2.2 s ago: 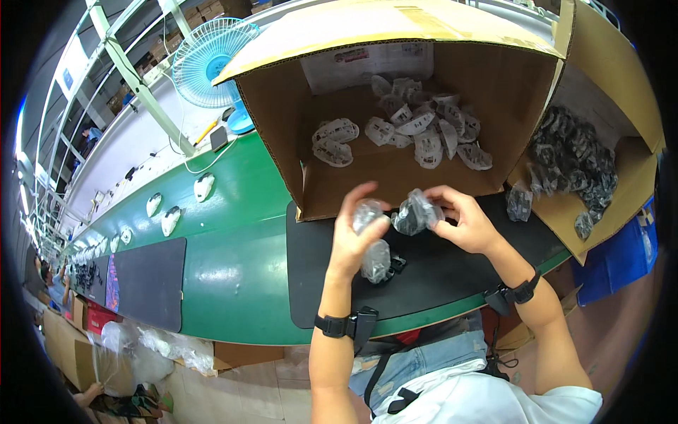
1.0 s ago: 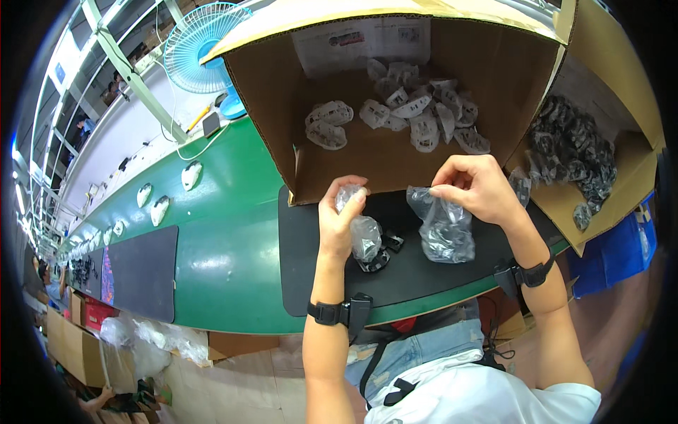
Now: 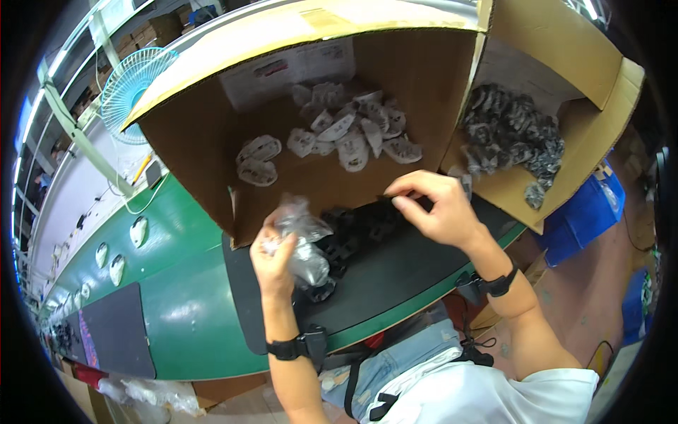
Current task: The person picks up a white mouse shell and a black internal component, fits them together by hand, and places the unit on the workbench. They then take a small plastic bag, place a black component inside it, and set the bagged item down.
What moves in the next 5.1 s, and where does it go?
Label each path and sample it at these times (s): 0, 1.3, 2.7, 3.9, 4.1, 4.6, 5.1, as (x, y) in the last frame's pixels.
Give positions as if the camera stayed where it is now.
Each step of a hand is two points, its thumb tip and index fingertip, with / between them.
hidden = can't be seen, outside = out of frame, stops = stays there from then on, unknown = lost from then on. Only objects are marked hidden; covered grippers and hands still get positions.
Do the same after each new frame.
wad of crumpled clear plastic bags: (302, 249) (313, 275) (336, 269) (321, 265) (319, 265) (333, 274) (297, 257)
small clear bag with black component: (461, 182) (360, 252) (376, 256) (384, 226) (381, 232) (363, 273) hidden
left hand: (293, 239)/(279, 245) (319, 249)/(310, 240) (349, 254)/(353, 231) (324, 243)/(325, 225) (318, 248)/(321, 226) (338, 253)/(332, 209) (271, 228)/(275, 237)
right hand: (402, 201)/(397, 191) (351, 268)/(330, 247) (381, 250)/(377, 235) (382, 199)/(377, 192) (381, 195)/(374, 188) (337, 243)/(338, 230) (483, 174)/(477, 154)

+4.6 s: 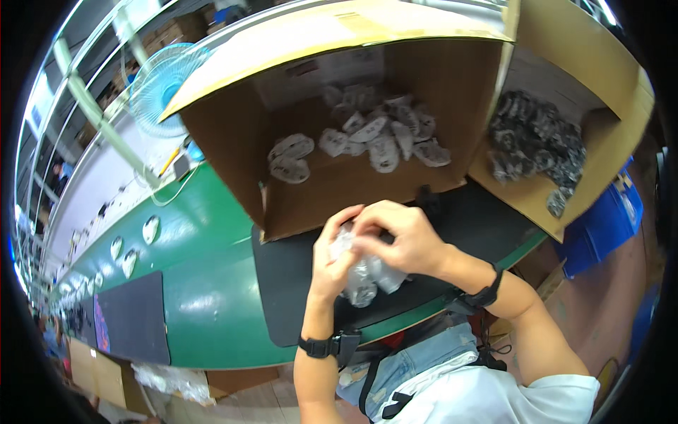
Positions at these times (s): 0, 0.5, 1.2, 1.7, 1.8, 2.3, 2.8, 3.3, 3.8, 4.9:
wad of crumpled clear plastic bags: (356, 272) (323, 256) (380, 271) (347, 262) (349, 269) (356, 256) (354, 256) (361, 253) (332, 235) hidden
small clear bag with black component: hidden (497, 172) (417, 239) (374, 243) (382, 252) (399, 215) (395, 201) (360, 219) hidden hidden
left hand: (362, 252)/(357, 211) (299, 227)/(302, 236) (402, 264)/(390, 226) (340, 228)/(351, 222) (349, 236)/(356, 227) (359, 227)/(355, 209) (360, 224)/(356, 209) (369, 228)/(362, 209) (327, 220)/(340, 194) (287, 224)/(322, 196)
right hand: (362, 242)/(363, 230) (501, 181)/(495, 161) (422, 222)/(423, 219) (393, 246)/(380, 209) (392, 237)/(377, 221) (421, 182)/(420, 185) (413, 164)/(412, 165) (387, 219)/(374, 198) (330, 239)/(321, 221) (311, 228)/(297, 217)

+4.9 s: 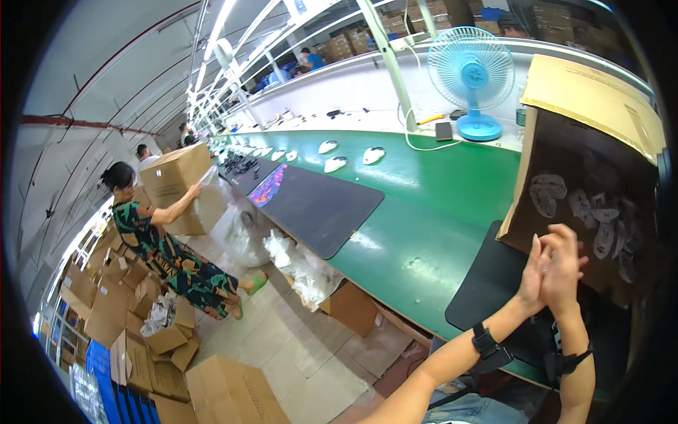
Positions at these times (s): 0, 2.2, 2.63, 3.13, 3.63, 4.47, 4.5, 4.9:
wad of crumpled clear plastic bags: hidden (570, 296) (559, 286) (561, 294) (563, 289) (565, 285) (564, 285) (564, 280)
small clear bag with black component: hidden (597, 288) (579, 274) (590, 285) (585, 283) (593, 288) stops
left hand: (542, 239)/(573, 238) (584, 286)/(577, 300) (570, 262)/(572, 281) (578, 275)/(583, 277) (577, 269)/(583, 270) (579, 272)/(583, 261) (580, 269)/(582, 261) (579, 277)/(572, 277)
right hand: (550, 255)/(549, 239) (594, 291)/(600, 267) (586, 277)/(585, 263) (602, 281)/(604, 261) (605, 289)/(606, 282) (603, 281)/(606, 285) (605, 278)/(606, 284) (618, 270)/(614, 274)

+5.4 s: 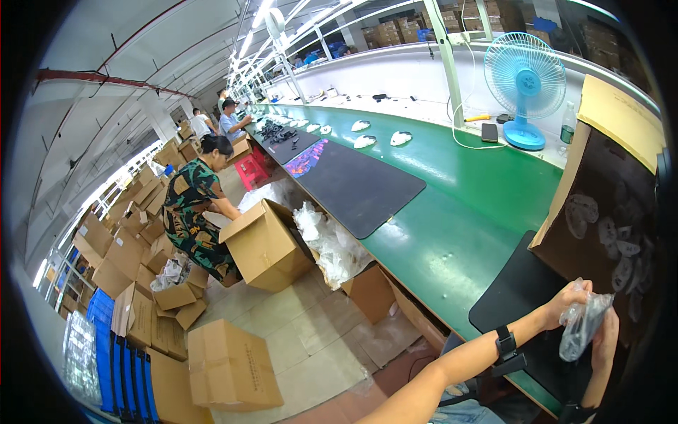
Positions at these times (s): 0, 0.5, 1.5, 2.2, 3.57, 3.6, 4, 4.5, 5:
wad of crumpled clear plastic bags: (572, 304) (575, 297) (566, 303) (569, 315) (569, 311) (568, 310) (568, 304) (568, 304) (560, 285)
small clear bag with black component: (584, 322) (604, 316) (603, 306) (579, 331) hidden hidden hidden hidden hidden
small clear bag with black component: hidden hidden hidden hidden (595, 324) (594, 324) (588, 324) (598, 306) (602, 294)
left hand: (587, 298)/(583, 299) (594, 290)/(593, 287) (587, 292)/(586, 285) (580, 314)/(584, 305) (580, 306)/(585, 297) (579, 304)/(584, 298) (580, 300)/(585, 293) (580, 295)/(589, 281) (570, 268)/(576, 256)
right hand: (612, 308)/(602, 299) (631, 296)/(628, 301) (615, 297)/(616, 284) (598, 313)/(596, 305) (601, 325)/(598, 315) (601, 323)/(597, 316) (608, 320)/(611, 316) (618, 307)/(621, 302) (612, 300)/(616, 286)

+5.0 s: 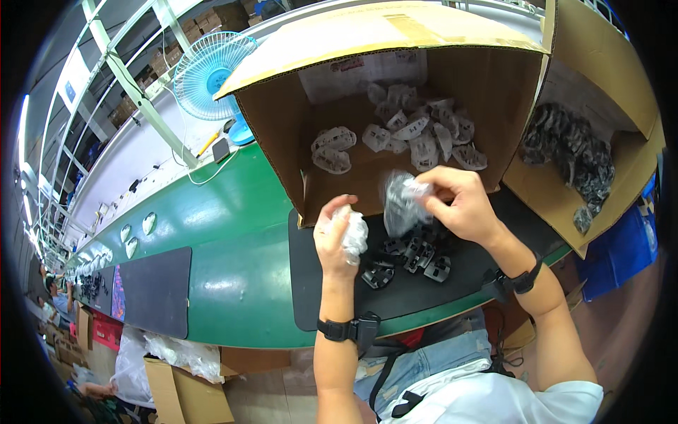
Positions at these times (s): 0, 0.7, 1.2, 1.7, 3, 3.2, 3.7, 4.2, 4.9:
wad of crumpled clear plastic bags: (352, 235) (378, 250) (379, 245) (372, 257) (385, 248) (352, 234) (335, 230) (366, 236) (364, 241)
small clear bag with black component: hidden hidden (532, 152) (536, 167) (412, 213) (395, 200) (396, 223) (398, 214) hidden
left hand: (346, 216)/(347, 197) (374, 227)/(381, 203) (379, 226)/(374, 227) (375, 227)/(386, 220) (395, 226)/(398, 206) (345, 212)/(353, 191) (325, 206)/(330, 199) (360, 224)/(361, 194) (358, 231)/(352, 217)
right hand: (424, 197)/(417, 182) (396, 252)/(380, 230) (541, 154)/(539, 141) (539, 159)/(538, 152) (428, 210)/(427, 191) (419, 187)/(417, 172) (402, 201)/(396, 197) (396, 203)/(391, 196) (577, 223)/(577, 209)

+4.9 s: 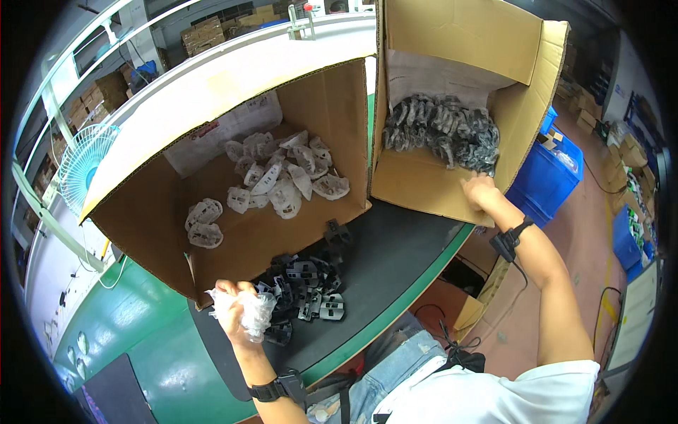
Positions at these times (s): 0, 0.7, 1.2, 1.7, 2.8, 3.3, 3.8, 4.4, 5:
wad of crumpled clear plastic bags: (249, 311) (286, 309) (265, 311) (270, 309) (247, 305) (244, 305) (256, 302) (244, 299) (259, 288)
small clear bag with black component: (476, 179) (305, 278) (280, 277) (283, 302) (264, 274) (253, 268) (233, 268) hidden hidden
left hand: (238, 304)/(231, 291) (306, 302)/(289, 274) (263, 292)/(263, 296) (277, 292)/(281, 289) (235, 285)/(241, 283) (230, 286)/(231, 274) (252, 291)/(251, 279) (231, 298)/(225, 275) (257, 281)/(252, 277)
right hand: (473, 197)/(469, 183) (301, 271)/(299, 281) (299, 246)/(295, 258) (283, 304)/(278, 281) (281, 242)/(243, 237) (268, 229)/(240, 224) (259, 282)/(252, 276) (345, 223)/(335, 220) (168, 220)/(163, 214)

